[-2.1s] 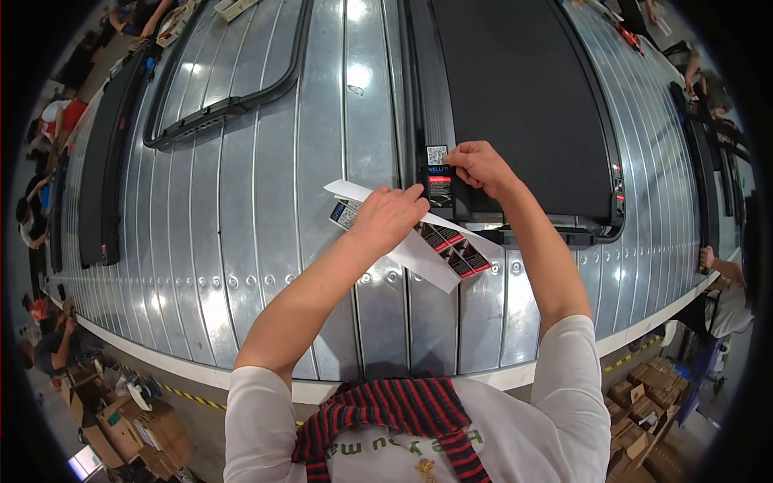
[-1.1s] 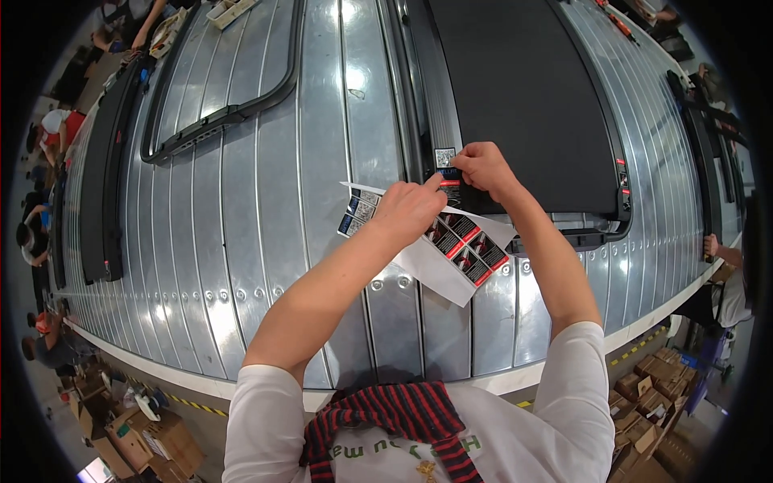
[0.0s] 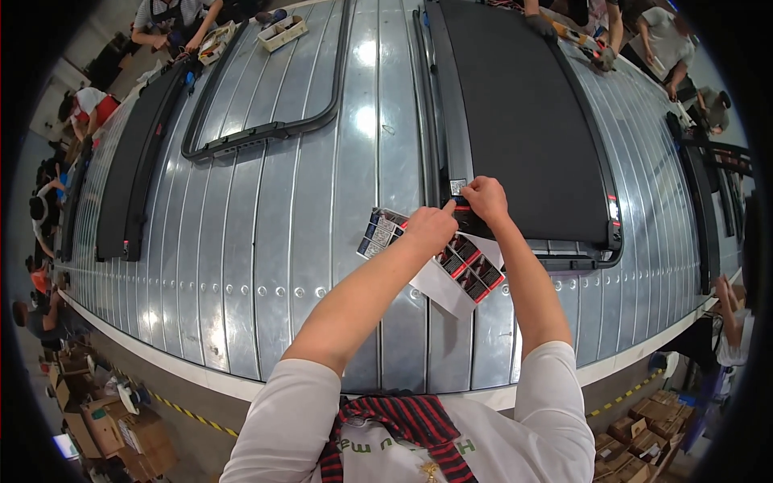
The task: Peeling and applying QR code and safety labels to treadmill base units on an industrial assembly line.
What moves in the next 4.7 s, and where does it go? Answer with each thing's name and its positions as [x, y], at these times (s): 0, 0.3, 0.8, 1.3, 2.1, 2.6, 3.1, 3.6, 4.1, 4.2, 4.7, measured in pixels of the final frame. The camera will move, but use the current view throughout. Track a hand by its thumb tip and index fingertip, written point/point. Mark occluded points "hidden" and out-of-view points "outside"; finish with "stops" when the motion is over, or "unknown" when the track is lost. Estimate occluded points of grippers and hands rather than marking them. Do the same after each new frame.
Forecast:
bunch of white label sheets: [435, 257] [434, 259] [435, 258] [356, 377] [228, 448] [185, 438] [137, 384] [72, 312] [66, 270] [92, 276] [93, 284]
left hand: [442, 231]/[441, 231] [442, 232]/[442, 231] [442, 233]/[441, 233] [314, 386]/[318, 378] [226, 460]/[226, 453] [187, 450]/[186, 444] [138, 400]/[135, 395] [74, 330]/[80, 325] [64, 282]/[67, 273] [90, 286]/[94, 278] [87, 295]/[91, 288]
right hand: [466, 189]/[470, 191] [467, 191]/[473, 193] [472, 191]/[479, 181] [461, 200]/[475, 178] [263, 320]/[268, 300] [240, 297]/[242, 279] [126, 348]/[121, 337] [132, 311]/[132, 303] [125, 315]/[129, 311] [127, 319]/[132, 317] [108, 294]/[112, 298]

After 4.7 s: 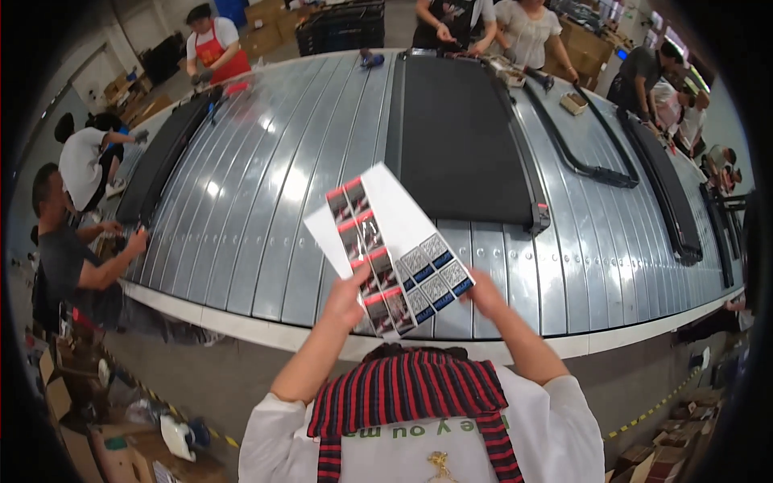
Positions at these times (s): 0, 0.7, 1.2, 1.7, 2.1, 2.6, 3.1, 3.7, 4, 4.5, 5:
bunch of white label sheets: [386, 251] [443, 269] [461, 253] [437, 215] [442, 228] [407, 230] [399, 222] [403, 208] [390, 215] [387, 213] [374, 232]
red and black warning label: [355, 193] [427, 201] [439, 194] [447, 224] [447, 233] hidden hidden [417, 216] [404, 227] [400, 234] [395, 253]
left hand: [369, 267]/[373, 257] [433, 274]/[430, 267] [460, 269]/[461, 264] [426, 217]/[414, 204] [421, 230]/[421, 217] [417, 235]/[416, 229] [411, 236]/[410, 235] [409, 235]/[406, 224] [392, 240]/[389, 231] [374, 236]/[375, 240] [382, 242]/[380, 238]
right hand: [462, 271]/[451, 282] [511, 221]/[514, 152] [467, 223]/[462, 214] [478, 237]/[474, 232] [478, 238]/[473, 239] [433, 238]/[434, 229] [425, 233]/[423, 231] [412, 232]/[412, 235] [396, 239]/[394, 243] [407, 251]/[405, 256] [375, 297]/[371, 293]

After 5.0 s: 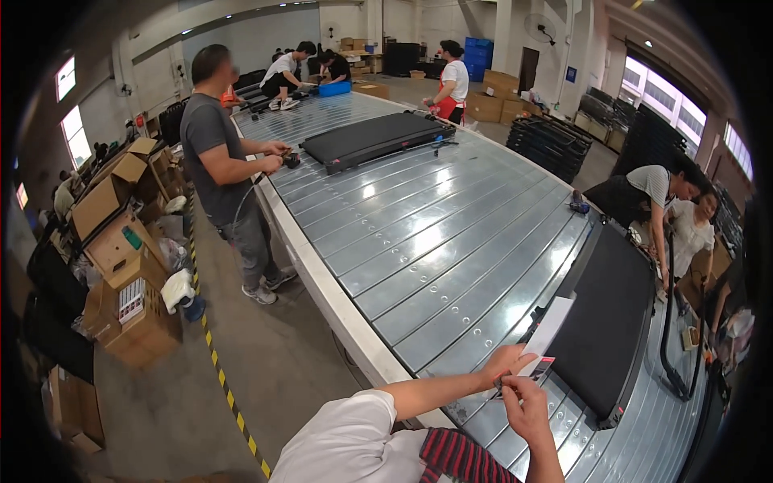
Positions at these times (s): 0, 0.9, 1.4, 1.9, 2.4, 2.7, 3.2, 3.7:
bunch of white label sheets: [540, 344] [596, 391] [644, 446] [636, 456] [619, 452] [583, 453] [606, 451] [611, 426]
red and black warning label: [541, 368] [588, 411] [672, 438] [692, 426] [664, 438] [638, 454] [643, 425] [630, 411]
left hand: [534, 354]/[530, 350] [581, 409]/[574, 410] [632, 454]/[629, 446] [628, 461]/[621, 458] [598, 452]/[600, 448] [575, 441]/[577, 440] [605, 444]/[604, 441] [613, 418]/[615, 416]
right hand: [513, 387]/[512, 383] [561, 436]/[565, 429] [638, 468]/[674, 446] [656, 449]/[682, 435] [634, 470]/[658, 448] [631, 466]/[636, 461] [649, 424]/[645, 425] [635, 409]/[633, 413]

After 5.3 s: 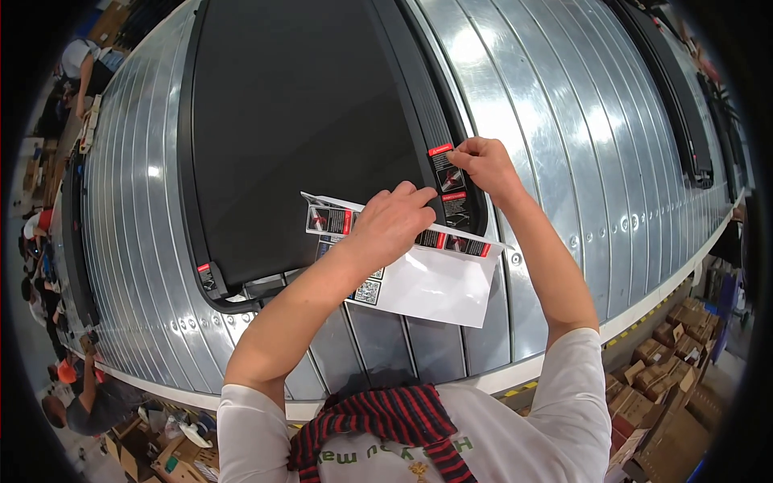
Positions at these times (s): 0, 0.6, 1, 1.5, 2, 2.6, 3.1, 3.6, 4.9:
bunch of white label sheets: [408, 260] [408, 259] [407, 258] [406, 258] [404, 260] [411, 252] [277, 422] [208, 369] [200, 403]
red and black warning label: [447, 168] [450, 167] [451, 167] [454, 166] [453, 169] [537, 158] stops
left hand: [414, 226]/[417, 224] [416, 227]/[419, 223] [415, 224]/[420, 223] [416, 224]/[422, 222] [417, 228]/[422, 224] [431, 225]/[431, 215] [240, 405]/[241, 392] [204, 383]/[207, 366] [199, 421]/[203, 411]
right hand: [452, 156]/[455, 161] [453, 157]/[456, 161] [455, 157]/[460, 161] [458, 155]/[463, 158] [454, 163]/[464, 167] [451, 141]/[482, 119] [514, 140]/[539, 137] [242, 397]/[248, 380] [234, 406]/[224, 404]

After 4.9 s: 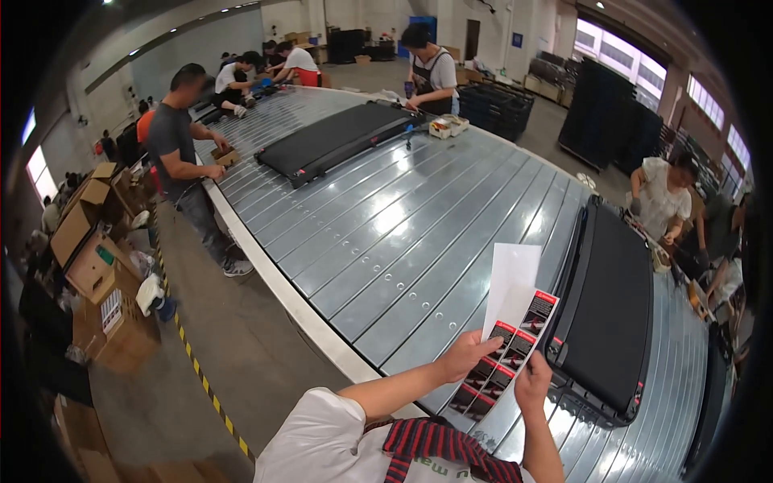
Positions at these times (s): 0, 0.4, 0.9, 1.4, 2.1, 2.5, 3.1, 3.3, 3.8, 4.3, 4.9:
bunch of white label sheets: [507, 336] [509, 331] [511, 329] [508, 328] [496, 309] [498, 305] [547, 333] [552, 328] [549, 315] [548, 333] [499, 368]
QR code label: hidden hidden hidden hidden hidden hidden [593, 357] [595, 352] [599, 341] [557, 331] [591, 334]
left hand: [501, 340]/[512, 341] [507, 344]/[513, 341] [504, 345]/[512, 337] [501, 338]/[512, 332] [483, 321]/[493, 326] [482, 320]/[496, 316] [523, 344]/[533, 336] [535, 347]/[545, 341] [525, 320]/[524, 318] [540, 337]/[535, 339] [496, 343]/[489, 346]
right hand: [522, 362]/[521, 355] [510, 365]/[518, 346] [511, 361]/[516, 343] [510, 356]/[513, 340] [507, 348]/[505, 337] [502, 360]/[510, 352] [551, 382]/[564, 371] [552, 382]/[563, 369] [589, 349]/[589, 349] [549, 342]/[551, 336] [594, 343]/[593, 347]

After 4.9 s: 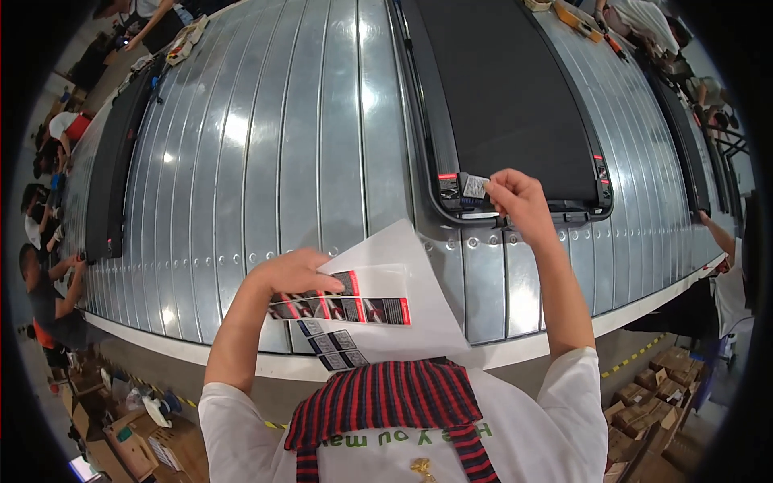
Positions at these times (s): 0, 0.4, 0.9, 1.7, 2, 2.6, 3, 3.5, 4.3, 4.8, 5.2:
bunch of white label sheets: [368, 302] [395, 232] [406, 216] [409, 216] [414, 216] [417, 216] [399, 219] [214, 260] [127, 393] [108, 371] [97, 330]
QR code label: [472, 186] [449, 159] [443, 159] [444, 160] [445, 160] [444, 157] [438, 158] [422, 168] hidden hidden hidden
left hand: [339, 282]/[341, 280] [392, 219]/[395, 219] [412, 204]/[415, 202] [412, 203]/[415, 202] [418, 201]/[420, 200] [423, 200]/[423, 201] [404, 205]/[406, 204] [197, 277]/[207, 266] [125, 398]/[128, 386] [105, 373]/[111, 365] [95, 330]/[100, 323]
right hand: [489, 185]/[490, 190] [458, 155]/[463, 161] [451, 154]/[455, 160] [453, 156]/[457, 159] [454, 155]/[458, 159] [453, 156]/[458, 159] [449, 170]/[447, 155] [349, 188]/[356, 177] [132, 395]/[125, 387] [108, 367]/[108, 363] [99, 329]/[99, 323]

